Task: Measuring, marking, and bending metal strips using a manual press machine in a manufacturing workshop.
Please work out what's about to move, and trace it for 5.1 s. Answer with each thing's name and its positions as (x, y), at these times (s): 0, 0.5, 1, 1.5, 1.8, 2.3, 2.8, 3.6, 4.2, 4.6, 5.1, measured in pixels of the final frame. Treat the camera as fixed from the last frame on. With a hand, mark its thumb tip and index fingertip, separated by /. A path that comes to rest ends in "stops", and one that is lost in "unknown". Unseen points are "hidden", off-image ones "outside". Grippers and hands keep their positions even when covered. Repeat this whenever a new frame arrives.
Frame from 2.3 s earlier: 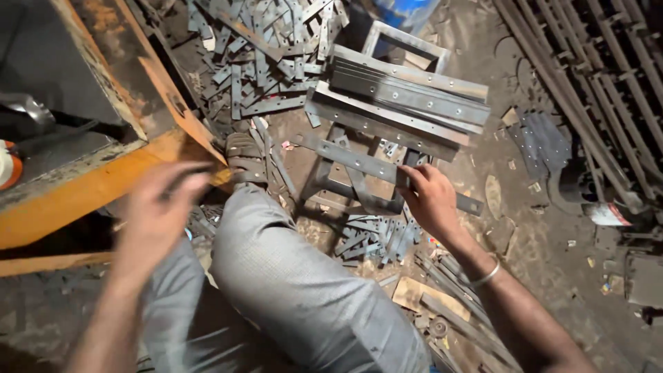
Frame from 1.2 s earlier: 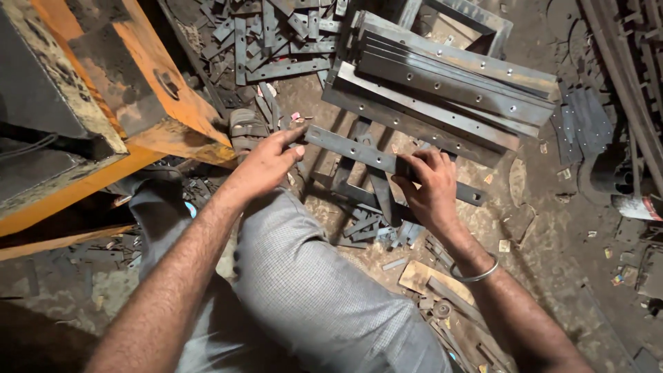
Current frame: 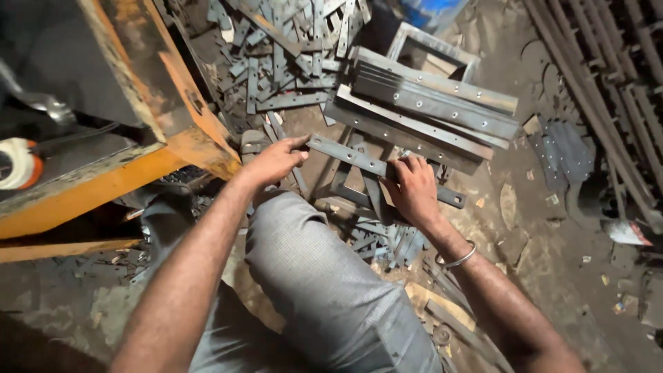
long flat steel strip with punched holes: (381, 169) (359, 138) (123, 172) outside outside outside outside outside outside outside outside
left hand: (306, 156)/(307, 137) (239, 207)/(241, 172) (3, 191)/(79, 184) outside outside outside outside outside outside outside outside
right hand: (384, 181)/(390, 163) (388, 163)/(381, 155) (186, 195)/(146, 150) outside outside outside outside outside outside outside outside

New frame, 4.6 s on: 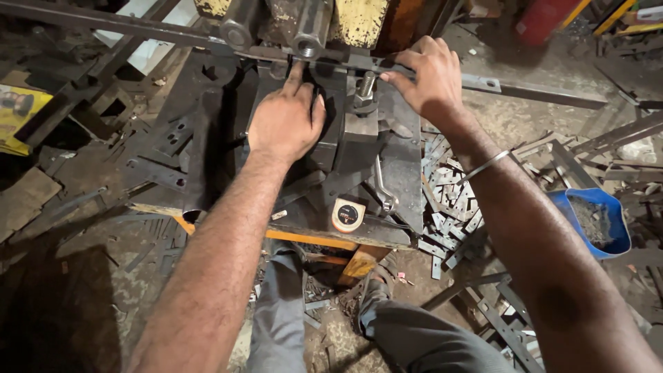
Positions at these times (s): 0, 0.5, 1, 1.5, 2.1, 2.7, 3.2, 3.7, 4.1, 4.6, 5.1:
long flat steel strip with punched holes: (390, 66) (389, 64) (385, 67) (383, 67) (382, 68) (382, 64) (381, 63) (451, 107) (512, 300) outside outside
left hand: (321, 100)/(307, 91) (318, 100)/(304, 88) (314, 102)/(305, 96) (313, 98)/(303, 100) (310, 98)/(300, 102) (311, 95)/(300, 99) (312, 95)/(298, 100) (301, 99)/(294, 99) (379, 289)/(380, 254) outside outside
right hand: (382, 79)/(397, 60) (379, 77)/(398, 59) (378, 78)/(394, 62) (374, 78)/(392, 61) (376, 75)/(392, 58) (375, 73)/(392, 56) (378, 79)/(390, 54) (447, 117)/(453, 87) (525, 316)/(543, 287) outside outside

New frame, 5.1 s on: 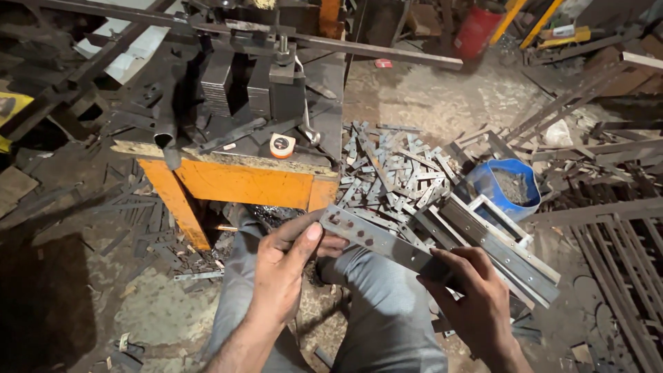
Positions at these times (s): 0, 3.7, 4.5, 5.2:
long flat steel strip with punched holes: (406, 254) hidden (430, 277) (414, 264)
left hand: (315, 229)/(328, 215) (441, 268)/(448, 256) (370, 238)/(371, 233) (374, 235)/(376, 230)
right hand: (424, 279)/(435, 251) (473, 328)/(491, 314) (429, 288)/(438, 276) (416, 282)/(423, 267)

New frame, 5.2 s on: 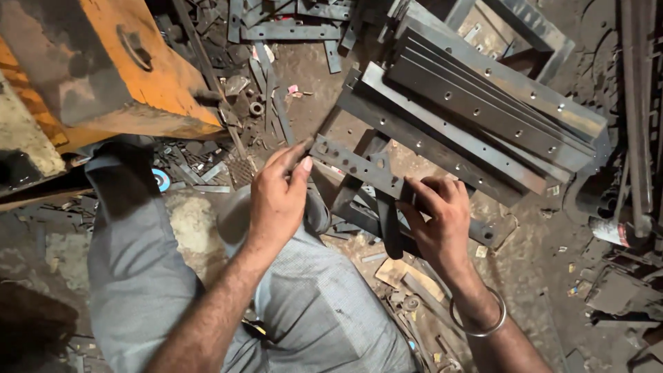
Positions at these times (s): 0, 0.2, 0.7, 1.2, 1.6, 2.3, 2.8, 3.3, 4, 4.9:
long flat steel strip with punched holes: (394, 185) (390, 186) (396, 195) (392, 194) (403, 201) (401, 201) (400, 205) (398, 208) (396, 209) (405, 203)
left hand: (306, 161)/(307, 142) (307, 162)/(304, 144) (301, 160)/(298, 150) (300, 162)/(297, 152) (297, 163)/(296, 153) (298, 166)/(292, 150) (298, 170)/(290, 156) (295, 172)/(285, 158) (298, 172)/(290, 160) (297, 161)/(289, 144)
right hand: (401, 205)/(410, 179) (397, 206)/(406, 179) (329, 175)/(337, 145) (327, 178)/(335, 150) (322, 180)/(335, 147) (486, 260)/(517, 237) (485, 260)/(505, 243) (482, 264)/(504, 245) (480, 261)/(500, 245) (485, 264)/(506, 244)

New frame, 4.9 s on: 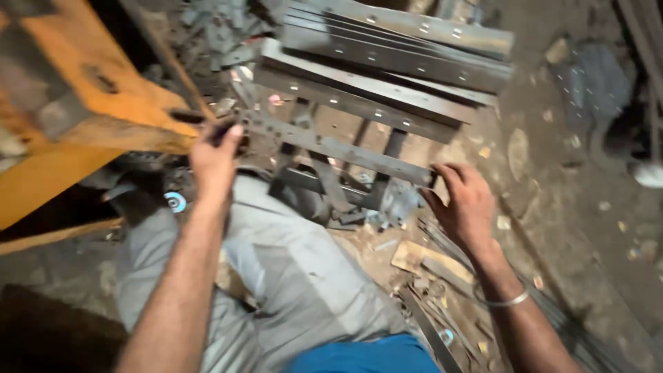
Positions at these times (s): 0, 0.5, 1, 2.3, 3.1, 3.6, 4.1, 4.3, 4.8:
long flat steel strip with punched holes: (331, 148) (339, 151) (338, 152) (326, 147) (329, 141) (330, 222) (326, 255) (320, 259) (263, 336)
left hand: (236, 131)/(231, 120) (251, 133)/(254, 104) (237, 134)/(237, 93) (230, 136)/(226, 122) (283, 127)/(276, 112) (258, 246)/(258, 230) (236, 332)/(229, 323) (214, 350)/(204, 341) outside/(99, 372)
right hand: (422, 192)/(434, 168) (428, 193)/(438, 174) (422, 194)/(443, 168) (424, 202)/(434, 181) (410, 172)/(415, 174) (441, 227)/(437, 220) (441, 241)/(432, 227) (443, 239)/(433, 223) (444, 327)/(459, 307)

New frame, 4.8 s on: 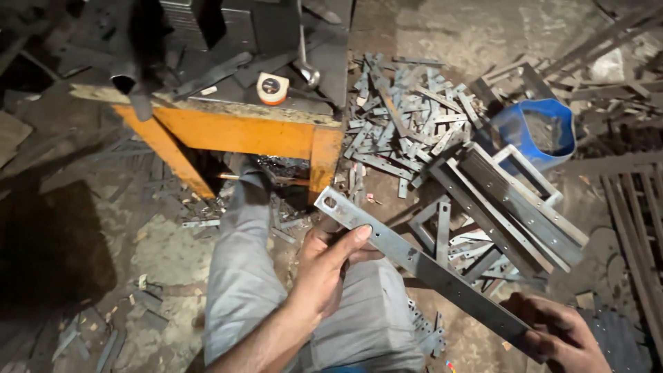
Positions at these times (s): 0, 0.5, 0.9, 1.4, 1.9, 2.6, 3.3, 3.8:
long flat steel strip with punched holes: (425, 269) (379, 255) (328, 250) (291, 259) (287, 254) (295, 251) (302, 252) (364, 246)
long flat steel strip with punched holes: (425, 269) (379, 255) hidden hidden hidden hidden hidden hidden
left hand: (363, 233)/(366, 218) (313, 231)/(309, 247) (233, 220)/(235, 220) (189, 248)/(196, 230) (200, 246)/(198, 232) (214, 242)/(216, 227) (222, 244)/(222, 231) (313, 227)/(312, 221)
right hand: (529, 339)/(536, 337) (493, 311)/(485, 291) (487, 272)/(448, 278) (464, 260)/(408, 271) (450, 256)/(406, 264) (445, 254)/(411, 262) (450, 258)/(412, 266) (464, 280)/(449, 281)

